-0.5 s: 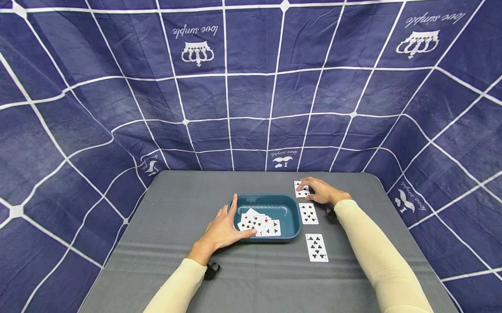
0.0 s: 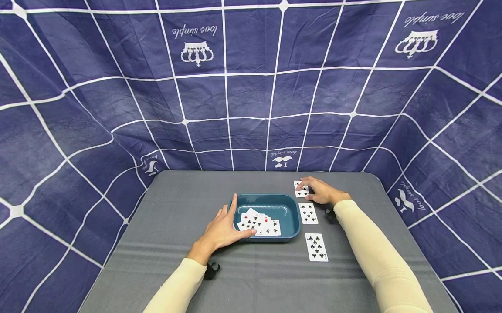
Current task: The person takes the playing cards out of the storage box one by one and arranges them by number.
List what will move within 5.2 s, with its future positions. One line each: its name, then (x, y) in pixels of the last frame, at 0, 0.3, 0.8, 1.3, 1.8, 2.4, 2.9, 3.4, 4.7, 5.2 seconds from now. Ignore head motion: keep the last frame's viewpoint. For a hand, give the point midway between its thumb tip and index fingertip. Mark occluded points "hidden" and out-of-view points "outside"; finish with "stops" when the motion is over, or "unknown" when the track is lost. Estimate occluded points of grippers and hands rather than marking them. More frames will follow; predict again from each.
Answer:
right hand: (301, 195) (301, 196) (297, 190) (291, 187) (278, 191) (259, 205) (250, 219) (246, 230) (249, 229) (249, 223)

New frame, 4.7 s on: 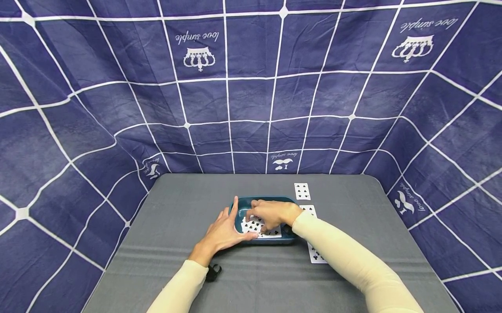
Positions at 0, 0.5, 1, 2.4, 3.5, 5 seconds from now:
ten of spades playing card: (253, 224) (254, 221) (259, 217) (275, 214) (292, 213) (327, 234)
right hand: (250, 231) (251, 224) (251, 220) (268, 217) (287, 218) (318, 238)

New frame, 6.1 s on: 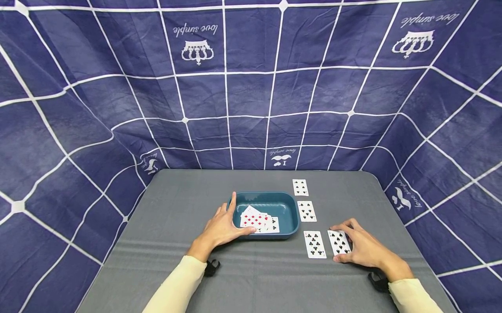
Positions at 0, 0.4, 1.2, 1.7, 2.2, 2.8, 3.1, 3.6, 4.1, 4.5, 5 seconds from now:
right hand: (330, 248) (329, 247) (307, 225) (281, 218) (264, 216) (252, 225) (248, 227) (248, 229) (249, 228) stops

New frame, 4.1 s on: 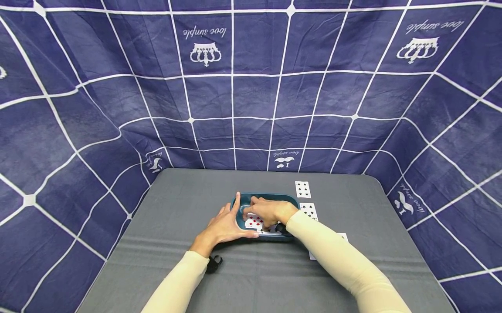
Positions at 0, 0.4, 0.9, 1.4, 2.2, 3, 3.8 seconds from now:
ten of diamonds playing card: (255, 221) (255, 221) (256, 218) (262, 211) (289, 208) (323, 219) (359, 237)
right hand: (252, 229) (251, 228) (251, 225) (254, 215) (283, 212) (316, 222) (351, 241)

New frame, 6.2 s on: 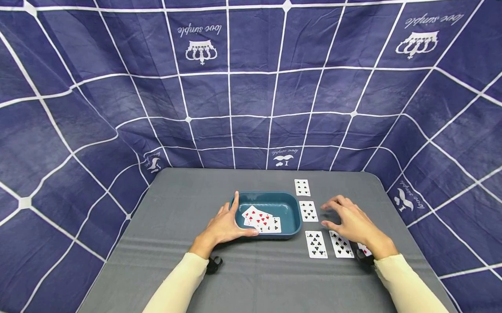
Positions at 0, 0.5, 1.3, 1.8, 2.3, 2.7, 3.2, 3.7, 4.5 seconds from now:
right hand: (322, 218) (290, 209) (260, 218) (255, 225) (255, 227) (253, 227) (253, 228) (253, 226) (258, 219)

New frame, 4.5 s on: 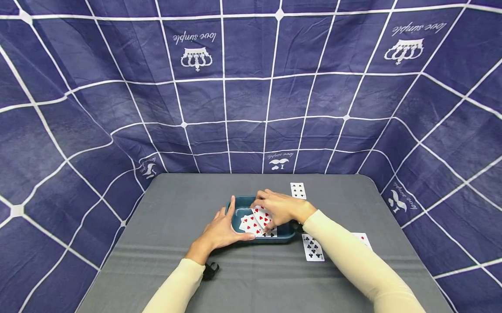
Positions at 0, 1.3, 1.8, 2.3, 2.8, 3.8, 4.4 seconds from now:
eight of hearts playing card: (263, 217) (295, 209) (309, 210) (322, 213) (327, 215) (327, 215) hidden
right hand: (254, 223) (285, 213) (301, 211) (313, 216) (319, 218) (317, 217) (301, 210)

